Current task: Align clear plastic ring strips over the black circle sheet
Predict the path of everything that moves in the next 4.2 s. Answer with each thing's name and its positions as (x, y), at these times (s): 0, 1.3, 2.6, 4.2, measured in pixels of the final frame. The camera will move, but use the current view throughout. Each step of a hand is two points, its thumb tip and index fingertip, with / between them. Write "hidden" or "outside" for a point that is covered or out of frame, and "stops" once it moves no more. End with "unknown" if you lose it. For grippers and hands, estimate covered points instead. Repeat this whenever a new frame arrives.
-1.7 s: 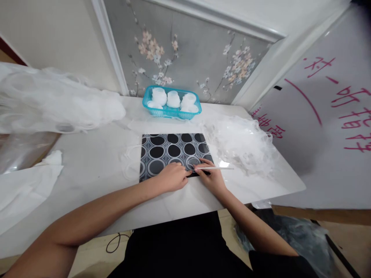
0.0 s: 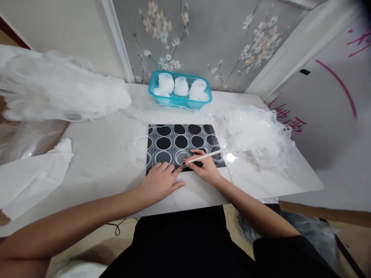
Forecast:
white stick tool: (203, 157) (184, 155) (164, 150) hidden
left hand: (184, 184)/(181, 166) (167, 192)/(163, 170) (154, 194)/(150, 173) (148, 172)/(146, 157)
right hand: (188, 162)/(185, 163) (167, 165)/(165, 165) (150, 166)/(147, 167) unknown

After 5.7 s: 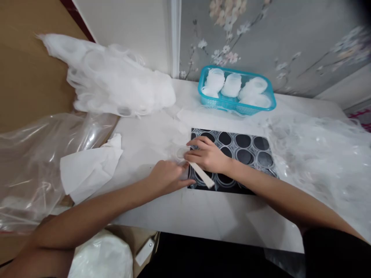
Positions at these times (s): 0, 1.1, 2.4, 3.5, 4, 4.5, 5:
white stick tool: (201, 173) (235, 149) (230, 157) (225, 167) (279, 152) (251, 157) (348, 119)
left hand: (193, 181)/(186, 166) (201, 179)/(197, 162) (201, 182)/(197, 161) (201, 183)/(196, 163) (205, 174)/(198, 162) (218, 178)/(212, 163) (214, 175)/(210, 166)
right hand: (191, 157)/(186, 159) (211, 154)/(208, 157) (208, 161)/(204, 162) (205, 163)/(200, 162) (249, 146)/(243, 147) (227, 159)/(223, 161) (288, 123)/(277, 121)

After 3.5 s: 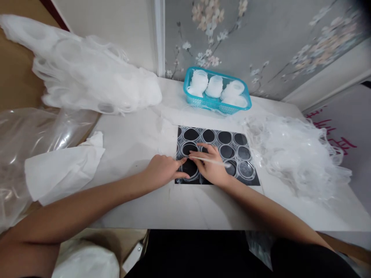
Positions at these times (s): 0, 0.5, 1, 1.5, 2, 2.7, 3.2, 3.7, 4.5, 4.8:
white stick tool: (210, 161) (253, 145) (232, 151) (302, 116) (242, 151) (302, 123) (253, 156) (249, 164) (259, 171) (259, 171)
left hand: (188, 178)/(183, 159) (191, 169)/(185, 158) (203, 172)/(198, 159) (200, 169)/(197, 161) (223, 168)/(216, 159) (227, 173)/(212, 162) (241, 171)/(233, 158) (241, 171)/(232, 159) (240, 183)/(236, 174) (239, 184)/(237, 173)
right hand: (192, 159)/(187, 158) (230, 141)/(224, 142) (212, 154)/(208, 156) (260, 120)/(252, 119) (228, 154)/(224, 156) (269, 130)/(260, 129) (247, 156)/(241, 158) (245, 157)/(239, 155) (251, 173)/(245, 173) (250, 173)/(245, 174)

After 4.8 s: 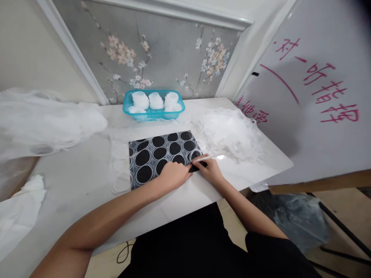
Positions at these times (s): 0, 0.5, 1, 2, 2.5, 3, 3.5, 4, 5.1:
white stick tool: (201, 158) (201, 157) (205, 172) (209, 152) (193, 157) (192, 159) (190, 163) (204, 145) (183, 163)
left hand: (191, 173)/(190, 166) (191, 174)/(190, 165) (192, 173)/(192, 166) (180, 181)/(179, 171) (181, 184)/(179, 172) (185, 190)/(178, 172) (187, 195)/(178, 172) (171, 196)/(166, 176) (168, 198)/(164, 178)
right hand: (195, 162)/(192, 164) (196, 161)/(193, 162) (197, 168)/(191, 165) (211, 148)/(207, 149) (182, 166)/(181, 164) (182, 168)/(180, 166) (189, 159)/(183, 156) (193, 142)/(195, 140) (167, 175)/(166, 174)

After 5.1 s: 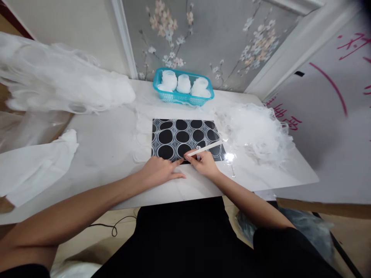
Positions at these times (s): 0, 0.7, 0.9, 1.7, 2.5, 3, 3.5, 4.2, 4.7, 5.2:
white stick tool: (205, 148) (210, 136) (227, 122) (188, 143) (191, 117) (197, 124) (215, 124) (155, 131) (156, 132) (207, 82)
left hand: (184, 177)/(181, 159) (188, 177)/(182, 160) (184, 185)/(181, 162) (181, 185)/(169, 161) (180, 183)/(170, 159) (157, 150)/(154, 143) (142, 132)/(137, 139) (141, 164)/(144, 156) stops
right hand: (187, 156)/(184, 156) (203, 135)/(197, 133) (203, 124)/(198, 125) (173, 157)/(170, 157) (168, 118)/(165, 119) (177, 126)/(176, 126) (202, 118)/(198, 119) (144, 147)/(143, 147) (144, 149)/(142, 150) (178, 84)/(173, 85)

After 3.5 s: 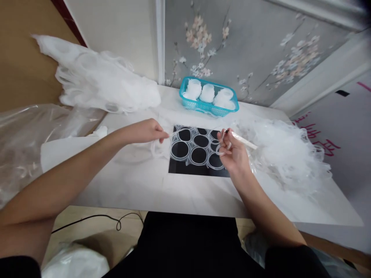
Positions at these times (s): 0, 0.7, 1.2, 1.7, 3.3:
white stick tool: (242, 140) (178, 138) (178, 138) (240, 96) (213, 141)
translucent plastic ring sheet: (192, 147) (194, 146) (194, 146) (194, 146) (216, 155)
left hand: (167, 138)/(160, 143) (160, 167)/(162, 159) (161, 168)/(162, 159) (159, 166)/(163, 160) (157, 145)/(148, 149)
right hand: (228, 132)/(223, 131) (166, 151)/(164, 151) (165, 153)/(163, 154) (209, 96)/(203, 96) (192, 156)/(188, 154)

